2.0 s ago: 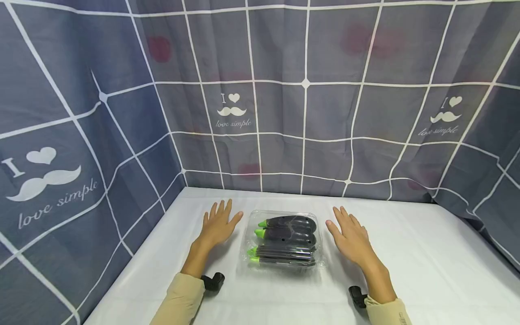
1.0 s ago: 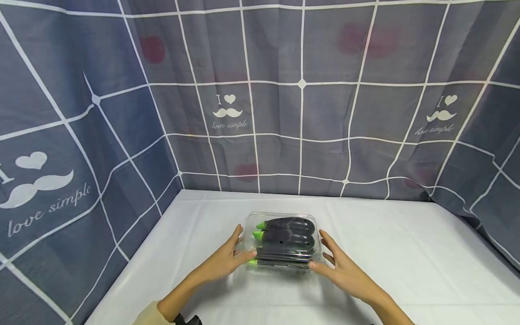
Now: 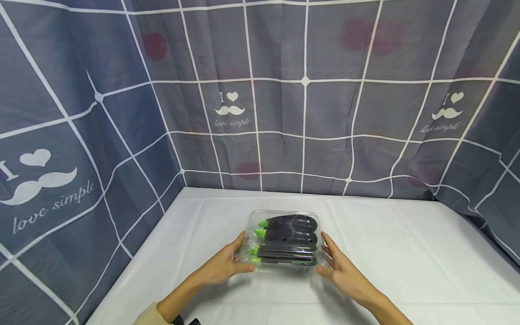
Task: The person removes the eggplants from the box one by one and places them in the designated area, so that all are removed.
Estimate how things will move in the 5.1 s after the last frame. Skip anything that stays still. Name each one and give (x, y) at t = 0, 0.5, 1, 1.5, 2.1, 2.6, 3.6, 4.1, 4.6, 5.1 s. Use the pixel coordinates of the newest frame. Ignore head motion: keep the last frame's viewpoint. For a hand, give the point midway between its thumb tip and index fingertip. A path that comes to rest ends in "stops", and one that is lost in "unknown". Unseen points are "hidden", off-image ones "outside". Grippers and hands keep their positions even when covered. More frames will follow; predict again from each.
left hand: (247, 248) (246, 249) (246, 246) (247, 246) (246, 245) (245, 244) (245, 245) (248, 244) (251, 237) (254, 237)

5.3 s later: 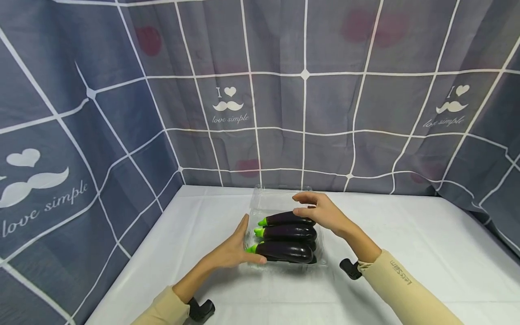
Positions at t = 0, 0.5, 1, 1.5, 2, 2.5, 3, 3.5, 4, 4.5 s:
dark purple eggplant with green stem: (289, 218) (287, 216) (285, 215) (285, 216) (285, 216) (287, 211) (291, 202) (300, 198) (308, 201) (317, 205)
right hand: (292, 206) (286, 210) (286, 215) (288, 215) (287, 215) (290, 212) (293, 202) (298, 195) (307, 195) (314, 199)

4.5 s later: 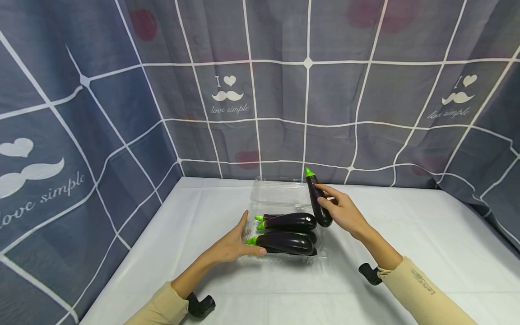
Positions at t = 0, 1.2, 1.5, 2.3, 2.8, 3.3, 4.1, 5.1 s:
dark purple eggplant with green stem: (318, 199) (334, 212) (337, 217) (342, 235) (339, 240) (339, 242) (330, 244) (329, 251)
right hand: (316, 193) (333, 208) (335, 213) (337, 233) (333, 238) (333, 238) (333, 237) (340, 223)

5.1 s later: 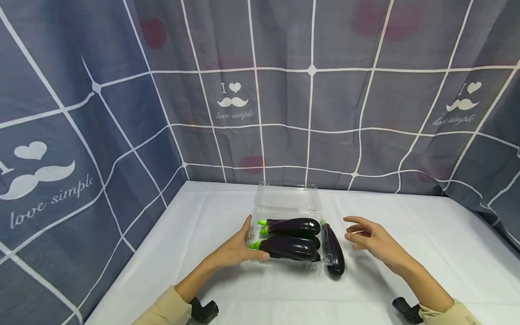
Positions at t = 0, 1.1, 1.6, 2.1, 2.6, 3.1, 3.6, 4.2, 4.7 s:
dark purple eggplant with green stem: (293, 227) (293, 227) (289, 225) (290, 220) (291, 218) (291, 219) (295, 215) (307, 209) (317, 209)
right hand: (343, 228) (292, 218) (280, 223) (285, 222) (289, 224) (292, 222) (294, 217) (302, 206) (312, 207)

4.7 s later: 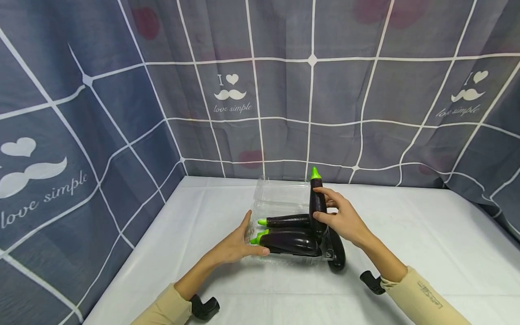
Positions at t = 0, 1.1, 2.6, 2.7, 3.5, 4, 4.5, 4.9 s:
dark purple eggplant with green stem: (318, 204) (353, 228) (353, 243) stops
right hand: (313, 203) (349, 222) (351, 238) (352, 237) (353, 237) (346, 222) (305, 222) (277, 222)

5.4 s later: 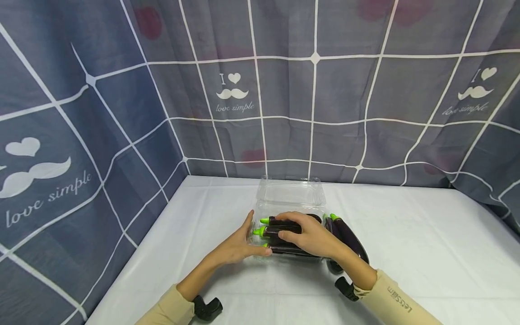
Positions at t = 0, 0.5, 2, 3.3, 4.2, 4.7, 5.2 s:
dark purple eggplant with green stem: (288, 233) (289, 228) (299, 216) (337, 224) (382, 241) (379, 241) (378, 243)
right hand: (274, 228) (282, 233) (289, 213) (329, 219) (374, 233) (372, 236) (370, 237)

